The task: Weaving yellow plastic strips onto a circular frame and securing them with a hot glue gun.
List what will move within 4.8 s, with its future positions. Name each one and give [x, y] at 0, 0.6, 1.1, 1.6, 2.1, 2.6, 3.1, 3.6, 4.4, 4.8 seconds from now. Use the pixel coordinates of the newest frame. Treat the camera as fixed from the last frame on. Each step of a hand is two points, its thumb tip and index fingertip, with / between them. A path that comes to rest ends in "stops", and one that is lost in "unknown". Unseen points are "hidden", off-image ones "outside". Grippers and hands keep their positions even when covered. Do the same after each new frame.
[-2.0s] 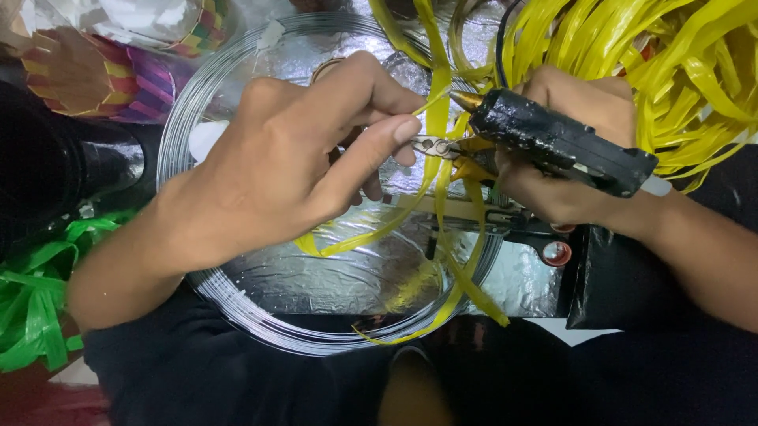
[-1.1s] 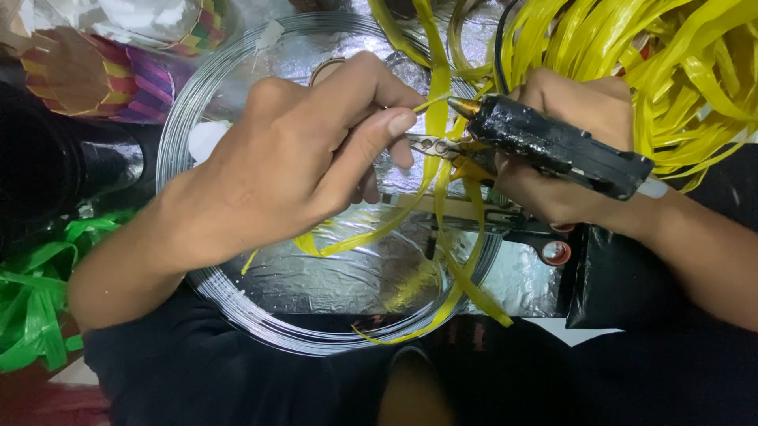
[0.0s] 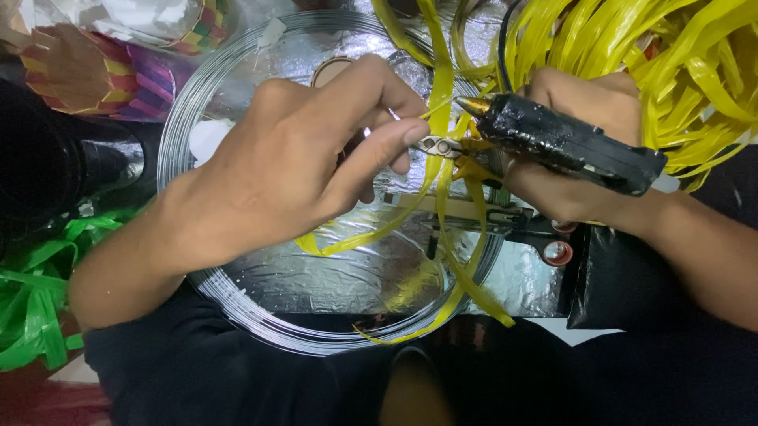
black hot glue gun: [561, 142] [557, 145] [559, 146] [557, 142] [556, 138] [557, 149] [559, 145] [512, 125] [358, 132] [353, 122]
thin yellow-wrapped wire: [434, 110] [433, 114] [431, 109] [433, 108] [432, 107] [436, 108] [435, 107] [401, 71] [382, 78] [356, 60]
left hand: [411, 130]/[409, 122] [416, 135]/[404, 116] [420, 124]/[394, 111] [418, 123]/[398, 117] [414, 122]/[403, 117] [408, 125]/[409, 116] [407, 120]/[409, 132] [365, 85]/[377, 101] [348, 87]/[347, 90] [315, 95]/[318, 98]
right hand: [501, 142]/[548, 151] [505, 148]/[545, 157] [506, 148]/[553, 156] [500, 146]/[546, 151] [505, 139]/[546, 151] [504, 137]/[544, 158] [503, 135]/[538, 152] [479, 137]/[502, 129] [391, 90]/[386, 92] [381, 87]/[371, 57]

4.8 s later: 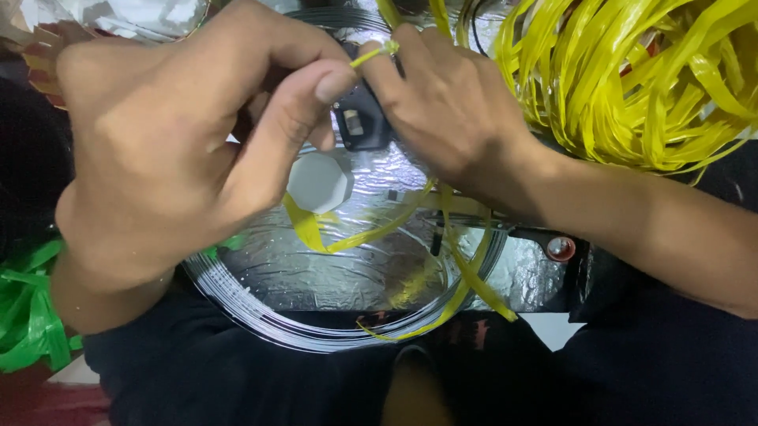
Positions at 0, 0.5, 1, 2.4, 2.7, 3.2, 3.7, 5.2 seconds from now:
black hot glue gun: [361, 118] [351, 119] [356, 108] [384, 107] [383, 104] [382, 105] [356, 93] [356, 93]
thin yellow-wrapped wire: [368, 56] [370, 60] [371, 58] [392, 82] [383, 74] [381, 72] [378, 73] [324, 35]
left hand: [328, 90]/[329, 94] [326, 97]/[327, 100] [338, 91]/[334, 99] [369, 91]/[355, 88] [357, 92]/[346, 77] [354, 85]/[342, 73] [352, 87]/[339, 76] [328, 60]/[314, 73]
right hand: [386, 84]/[376, 53] [365, 65]/[359, 56] [385, 58]/[381, 44] [402, 108]/[386, 66] [402, 129]/[398, 66] [399, 131]/[410, 68] [413, 162]/[442, 168] [384, 155]/[399, 180]

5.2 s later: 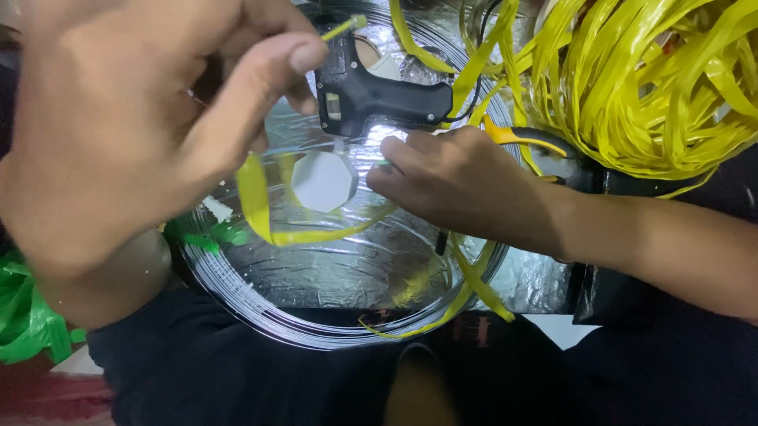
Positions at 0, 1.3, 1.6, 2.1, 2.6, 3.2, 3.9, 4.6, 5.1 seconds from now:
thin yellow-wrapped wire: [338, 30] [458, 134] [445, 113] [446, 192] [536, 191] [413, 163] [454, 165] stops
short green plastic strip: [384, 163] [555, 131] [607, 110] [711, 69] [527, 68] [686, 115] [510, 154] [506, 154] [490, 154]
left hand: [341, 55]/[327, 69] [438, 143]/[433, 140] [420, 121]/[410, 125] [418, 155]/[414, 171] [509, 177]/[507, 181] [394, 166]/[370, 175] [428, 178]/[405, 174] [422, 175]/[395, 172] [432, 172]/[411, 164]
right hand: [392, 153]/[407, 178] [545, 133]/[559, 108] [631, 107]/[624, 75] [648, 93]/[632, 85] [564, 68]/[543, 81] [621, 129]/[591, 100] [522, 164]/[524, 142] [520, 163]/[519, 143] [518, 165]/[499, 137]

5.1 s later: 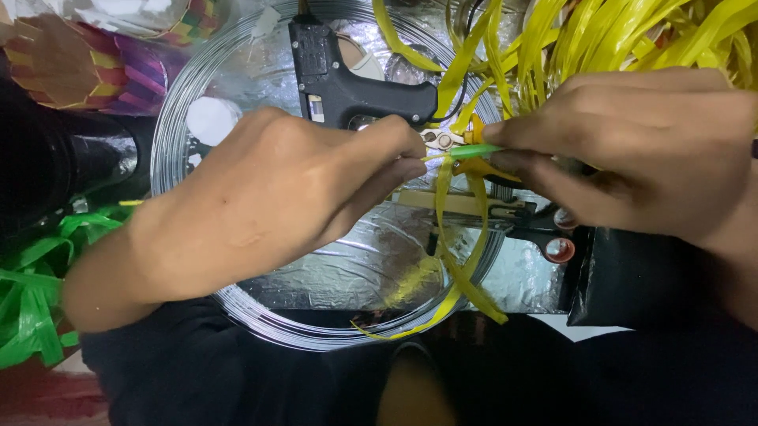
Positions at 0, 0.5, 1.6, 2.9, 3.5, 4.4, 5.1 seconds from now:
thin yellow-wrapped wire: [432, 157] [434, 171] [451, 179] [453, 173] [450, 191] [476, 206] [462, 181]
left hand: [411, 171]/[390, 163] [415, 180]/[445, 137] [435, 195]/[443, 168] [421, 167]/[401, 181] [432, 193]/[432, 188] [464, 211]/[464, 220] [442, 196]/[453, 177]
right hand: [503, 162]/[484, 133] [470, 189]/[467, 157] [497, 178]/[459, 158] [471, 186]/[462, 161] [478, 196]/[460, 183] [507, 212]/[488, 193] [477, 174]/[472, 165]

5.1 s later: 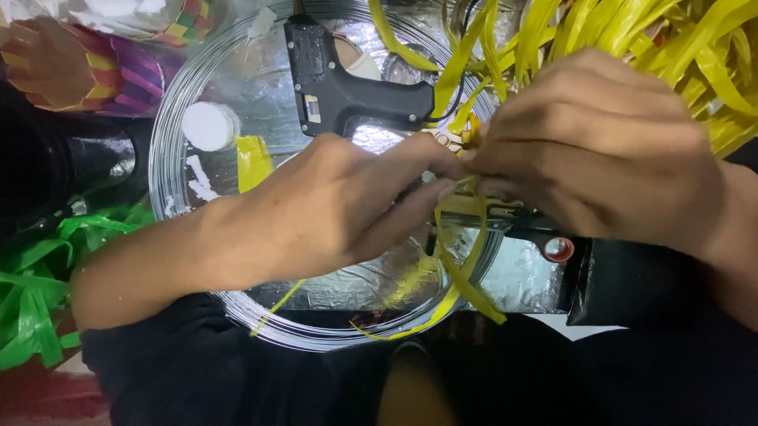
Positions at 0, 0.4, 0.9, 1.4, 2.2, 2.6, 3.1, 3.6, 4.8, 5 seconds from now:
thin yellow-wrapped wire: [459, 181] [462, 186] [461, 172] [438, 170] [445, 171] [390, 154] [394, 146] [409, 134] [86, 148] [192, 169]
short green plastic strip: hidden hidden hidden [453, 161] [468, 160] [465, 122] [449, 136] [451, 127] [417, 121] [434, 137]
left hand: [440, 196]/[450, 177] [445, 197]/[457, 182] [441, 187]/[447, 172] [452, 181]/[462, 149] [450, 183]/[440, 177] [431, 153]/[426, 135] [423, 157]/[404, 140] [409, 141]/[411, 130] [373, 134]/[364, 122] [364, 165]/[366, 129]
right hand: [475, 174]/[470, 165] [513, 198]/[475, 170] [517, 166]/[477, 147] [484, 160]/[471, 153] [513, 156]/[512, 141] [541, 199]/[527, 184] [552, 208]/[516, 185] [557, 242]/[536, 231] [455, 199]/[424, 191] [419, 189]/[399, 196]

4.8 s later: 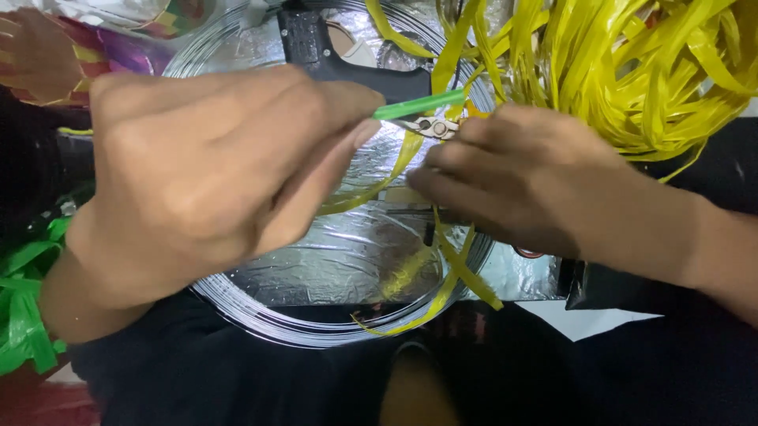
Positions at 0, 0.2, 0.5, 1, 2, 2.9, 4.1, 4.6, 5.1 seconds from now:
thin yellow-wrapped wire: [78, 133] [188, 159] [258, 176] [249, 161] [217, 105] hidden hidden hidden hidden
short green plastic strip: [419, 104] [438, 118] [417, 81] [401, 74] [345, 51] [375, 90] hidden hidden hidden
long yellow plastic strip: [374, 191] [374, 191] [325, 226] [534, 80] [368, 200] [576, 124] [476, 137] [474, 144] [475, 146]
left hand: [375, 117]/[365, 106] [368, 147]/[367, 112] [215, 93]/[194, 76] [23, 181]/[54, 93] [297, 170]/[298, 135] [328, 170]/[334, 174] [435, 144]/[426, 130] [443, 164]/[428, 147] [437, 164]/[430, 144]
right hand: [454, 189]/[423, 180] [417, 179]/[398, 186] [374, 205]/[377, 212] [505, 86]/[507, 59] [436, 245]/[411, 230] [525, 141]/[513, 137] [490, 111]/[494, 137] [468, 140]/[484, 132] [489, 133]/[510, 124]

